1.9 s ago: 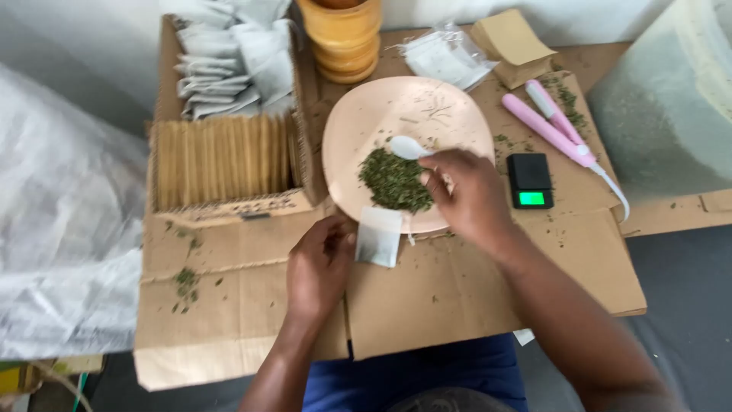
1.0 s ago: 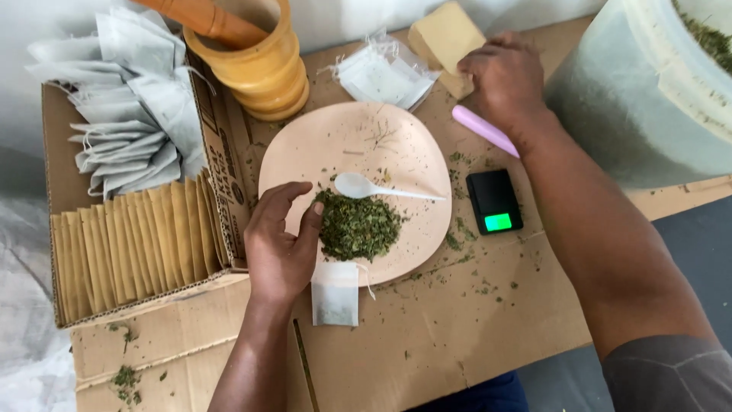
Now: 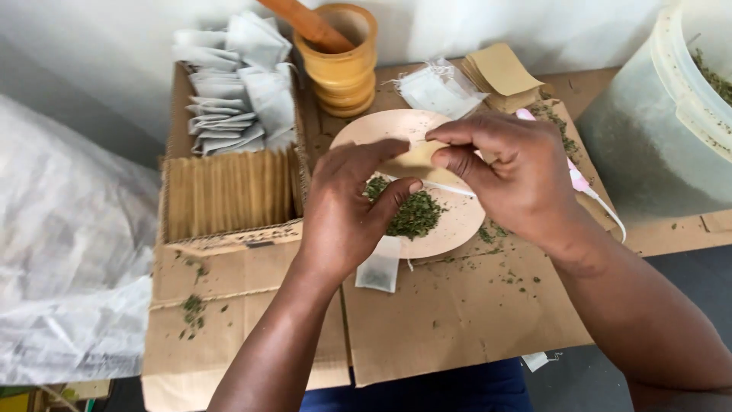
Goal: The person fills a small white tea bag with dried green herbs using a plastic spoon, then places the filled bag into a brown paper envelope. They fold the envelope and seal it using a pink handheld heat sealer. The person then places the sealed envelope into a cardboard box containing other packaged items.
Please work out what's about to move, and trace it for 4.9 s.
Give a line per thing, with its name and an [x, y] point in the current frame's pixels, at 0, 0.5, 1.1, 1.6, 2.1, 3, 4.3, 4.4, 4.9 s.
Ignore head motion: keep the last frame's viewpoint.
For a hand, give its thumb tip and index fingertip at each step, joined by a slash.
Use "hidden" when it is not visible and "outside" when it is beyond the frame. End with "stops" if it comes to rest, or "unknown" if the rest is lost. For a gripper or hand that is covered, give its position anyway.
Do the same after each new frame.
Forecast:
brown paper envelope: [419, 162] [367, 220] [389, 218] [394, 216] [394, 214] [393, 220] stops
left hand: [415, 181]/[405, 145] [374, 213]/[357, 184] [400, 211]/[387, 193] [406, 210]/[392, 189] [400, 213]/[384, 187] [399, 212]/[386, 185] [405, 197]/[396, 195] stops
right hand: [431, 157]/[432, 135] [394, 205]/[390, 171] [410, 208]/[405, 175] [420, 209]/[413, 177] [427, 202]/[423, 167] [428, 199]/[421, 186] [416, 206]/[424, 198] [413, 205]/[425, 196] [409, 212]/[417, 200]

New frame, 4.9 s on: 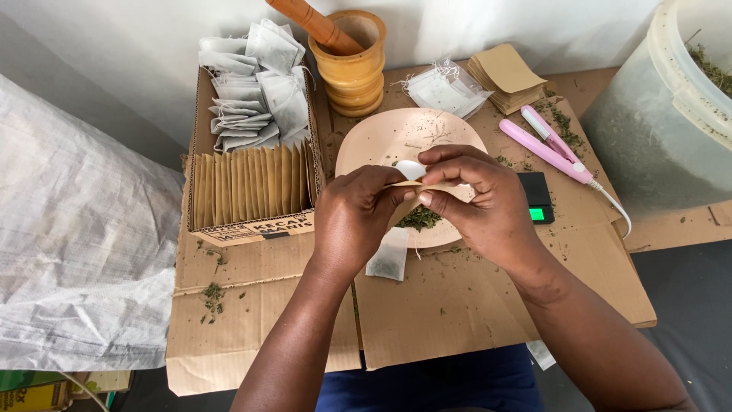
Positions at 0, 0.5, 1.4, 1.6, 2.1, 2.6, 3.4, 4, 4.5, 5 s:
brown paper envelope: [406, 197] [409, 192] [424, 182] [424, 179] [417, 192] [414, 204] [408, 193] [417, 203] [419, 207] [413, 219]
left hand: [413, 186]/[403, 178] [415, 192]/[405, 176] [394, 188]/[396, 177] [381, 187]/[386, 176] [373, 187]/[385, 179] [385, 216]/[403, 171] [402, 217]/[413, 155] [407, 222]/[421, 163] [404, 231]/[427, 171] [416, 239]/[428, 201]
right hand: [416, 194]/[423, 183] [417, 194]/[419, 188] [425, 190]/[442, 200] [428, 190]/[452, 200] [421, 202]/[422, 201] [446, 197]/[468, 224] [429, 206]/[418, 205] [434, 216]/[436, 222] [440, 222]/[437, 227] [436, 231]/[439, 239]

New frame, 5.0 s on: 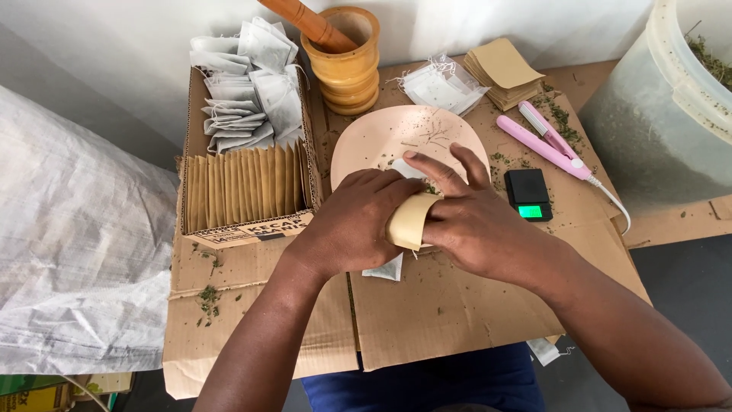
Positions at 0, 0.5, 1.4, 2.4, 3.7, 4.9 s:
filled white tea bag: [385, 265] [385, 265] [379, 250] [408, 221] [434, 193] [424, 199]
brown paper envelope: [408, 220] [397, 219] [342, 257] [366, 239] [396, 210] [405, 209]
left hand: [411, 240]/[423, 202] [396, 239]/[413, 194] [345, 280]/[345, 222] [367, 258]/[366, 204] [396, 229]/[382, 178] [402, 239]/[390, 175]
right hand: [432, 231]/[435, 240] [420, 233]/[423, 238] [389, 245]/[384, 222] [428, 219]/[424, 206] [450, 187]/[457, 183] [440, 204]/[446, 189]

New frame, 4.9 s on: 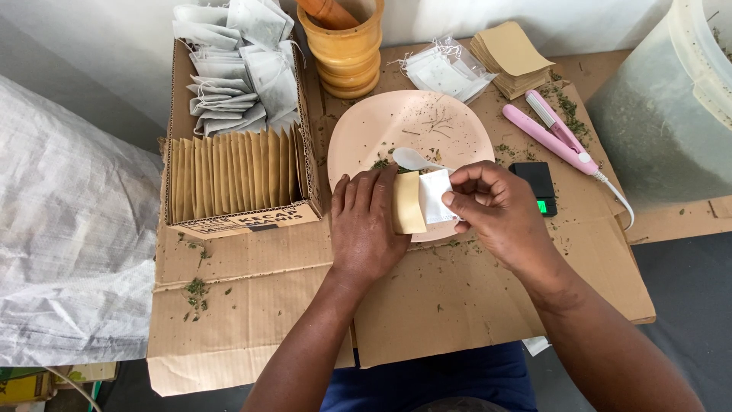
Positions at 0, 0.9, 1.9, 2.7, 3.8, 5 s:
brown paper envelope: [406, 203] [411, 203] [430, 225] [407, 193] [395, 189] [408, 195]
left hand: [402, 233]/[392, 167] [410, 231]/[416, 166] [427, 253]/[457, 201] [365, 173]/[362, 143] [351, 172]/[359, 146] [360, 166]/[379, 143]
right hand: [445, 200]/[452, 184] [450, 205]/[434, 191] [441, 239]/[443, 230] [432, 214]/[434, 216] [423, 225]/[420, 216] [437, 234]/[424, 224]

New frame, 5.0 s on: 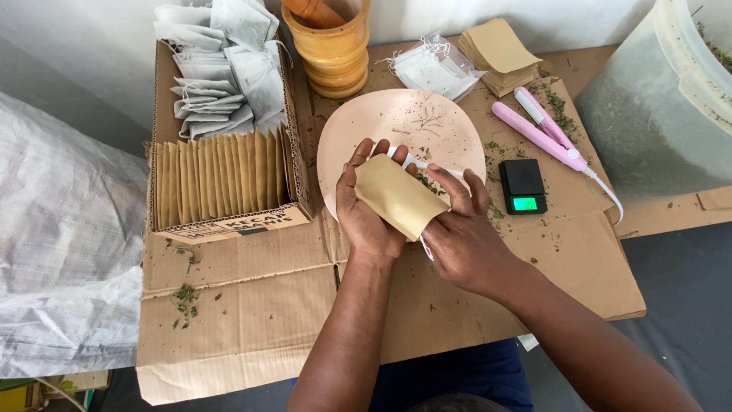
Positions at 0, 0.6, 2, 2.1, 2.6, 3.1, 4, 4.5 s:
left hand: [349, 168]/[368, 143] [352, 169]/[375, 142] [341, 169]/[370, 143] [334, 169]/[363, 140] [327, 169]/[353, 141] [330, 174]/[356, 146] stops
right hand: [429, 234]/[415, 225] [435, 233]/[412, 217] [431, 233]/[420, 226] [432, 229]/[415, 217] [423, 238]/[427, 218] [427, 197]/[427, 186] [433, 219]/[416, 217] [434, 207]/[427, 208]

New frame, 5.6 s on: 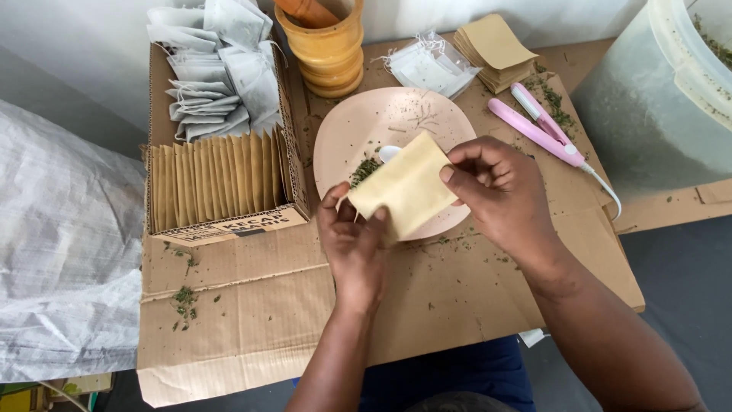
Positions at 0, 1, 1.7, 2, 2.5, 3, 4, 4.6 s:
brown paper envelope: [406, 188] [396, 208] [398, 210] [405, 205] [394, 203] [394, 206] [415, 220] [414, 218]
pink handheld heat sealer: [539, 128] [539, 128] [539, 128] [539, 128] [536, 117] [545, 109] [444, 196] [444, 196]
left hand: [380, 211]/[343, 183] [383, 174]/[384, 177] [370, 183]/[374, 191] [391, 180]/[392, 181] [378, 183]/[379, 178] [378, 186]/[381, 180] [395, 202]/[398, 190] [396, 202]/[400, 188]
right hand: [448, 173]/[452, 162] [413, 185]/[422, 154] [418, 180]/[426, 155] [425, 175]/[434, 148] [543, 126]/[547, 100] [554, 135]/[568, 94] [455, 216]/[452, 175] [456, 214]/[453, 175]

